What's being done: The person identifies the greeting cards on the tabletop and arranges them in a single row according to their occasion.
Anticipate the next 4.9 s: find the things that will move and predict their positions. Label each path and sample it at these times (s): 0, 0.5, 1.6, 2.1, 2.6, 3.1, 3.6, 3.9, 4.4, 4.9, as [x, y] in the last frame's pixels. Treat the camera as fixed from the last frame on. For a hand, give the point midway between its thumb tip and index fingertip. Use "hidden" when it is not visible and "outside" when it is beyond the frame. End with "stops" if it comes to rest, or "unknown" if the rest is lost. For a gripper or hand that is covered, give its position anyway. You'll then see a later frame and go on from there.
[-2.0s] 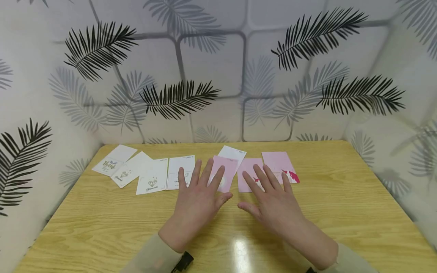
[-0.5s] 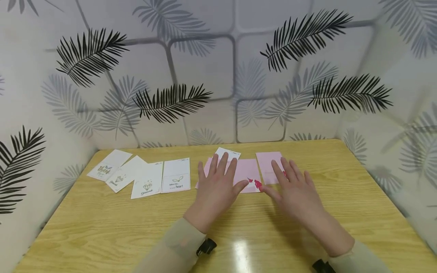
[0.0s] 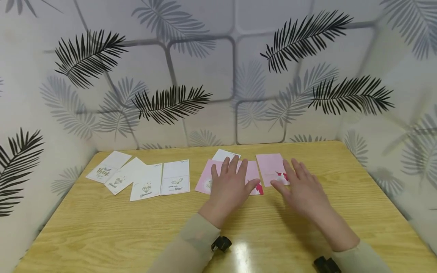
pink unicorn greeting card: [272, 169] [272, 169] [272, 169] [272, 169] [273, 169] [273, 169] [274, 169] [275, 168] [284, 162] [300, 161]
left hand: [250, 167] [259, 166] [262, 174] [261, 176] [262, 176] [262, 175] [262, 175] [262, 172] [271, 167] [287, 168]
right hand: [274, 168] [280, 167] [281, 170] [281, 174] [280, 175] [282, 169] [281, 169] [284, 169] [292, 162] [308, 161]

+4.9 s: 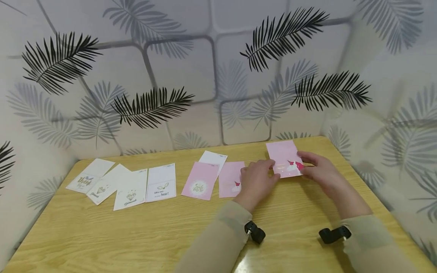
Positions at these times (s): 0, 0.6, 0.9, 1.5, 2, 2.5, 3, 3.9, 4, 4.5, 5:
pink unicorn greeting card: [285, 159] [301, 158] [308, 161] [314, 165] stops
left hand: [273, 166] [291, 168] [299, 172] [308, 178] [308, 181] [309, 181] [308, 180] [268, 167] [260, 167] [229, 169] [221, 177]
right hand: [294, 159] [310, 160] [317, 162] [323, 168] [323, 169] [323, 169] [323, 168] [299, 159] [293, 159] [263, 162] [249, 167]

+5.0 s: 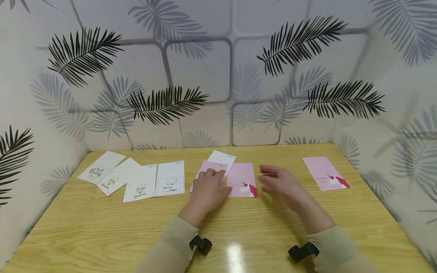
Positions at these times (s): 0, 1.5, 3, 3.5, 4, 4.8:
pink unicorn greeting card: [242, 180] [241, 177] [248, 165] [253, 165] [271, 167] [290, 171]
left hand: [229, 177] [229, 181] [236, 171] [241, 174] [260, 174] [282, 178]
right hand: [258, 169] [251, 173] [260, 166] [265, 167] [283, 168] [302, 175]

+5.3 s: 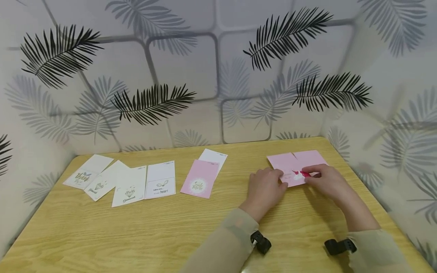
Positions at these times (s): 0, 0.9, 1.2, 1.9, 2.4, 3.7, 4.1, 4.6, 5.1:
left hand: [280, 176] [282, 178] [282, 178] [282, 177] [282, 177] [236, 166] [207, 167] [193, 171] [193, 174]
right hand: [299, 172] [297, 176] [297, 178] [297, 178] [297, 178] [276, 163] [250, 165] [227, 168] [220, 169]

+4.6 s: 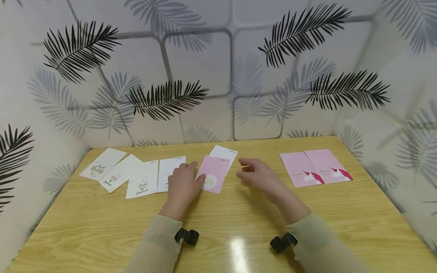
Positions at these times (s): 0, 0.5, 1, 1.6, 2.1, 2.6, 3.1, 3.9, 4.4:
pink card with gold lettering in a white circle: [212, 174] [212, 174] [213, 175] [212, 175] [211, 172] [210, 170] [216, 164] [253, 159] [269, 162]
left hand: [203, 166] [204, 170] [205, 172] [205, 173] [205, 172] [205, 170] [207, 164] [238, 162] [255, 165]
right hand: [238, 164] [230, 166] [226, 166] [226, 167] [223, 167] [221, 170] [228, 163] [265, 158] [279, 162]

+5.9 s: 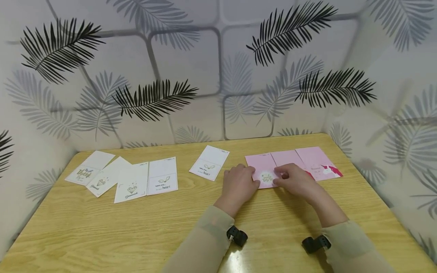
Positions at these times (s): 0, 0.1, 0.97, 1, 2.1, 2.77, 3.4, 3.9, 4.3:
left hand: [254, 174] [255, 174] [256, 174] [256, 174] [256, 174] [242, 165] [204, 161] [199, 162] [199, 162]
right hand: [270, 173] [270, 173] [269, 175] [269, 175] [270, 172] [274, 156] [247, 155] [231, 157] [223, 159]

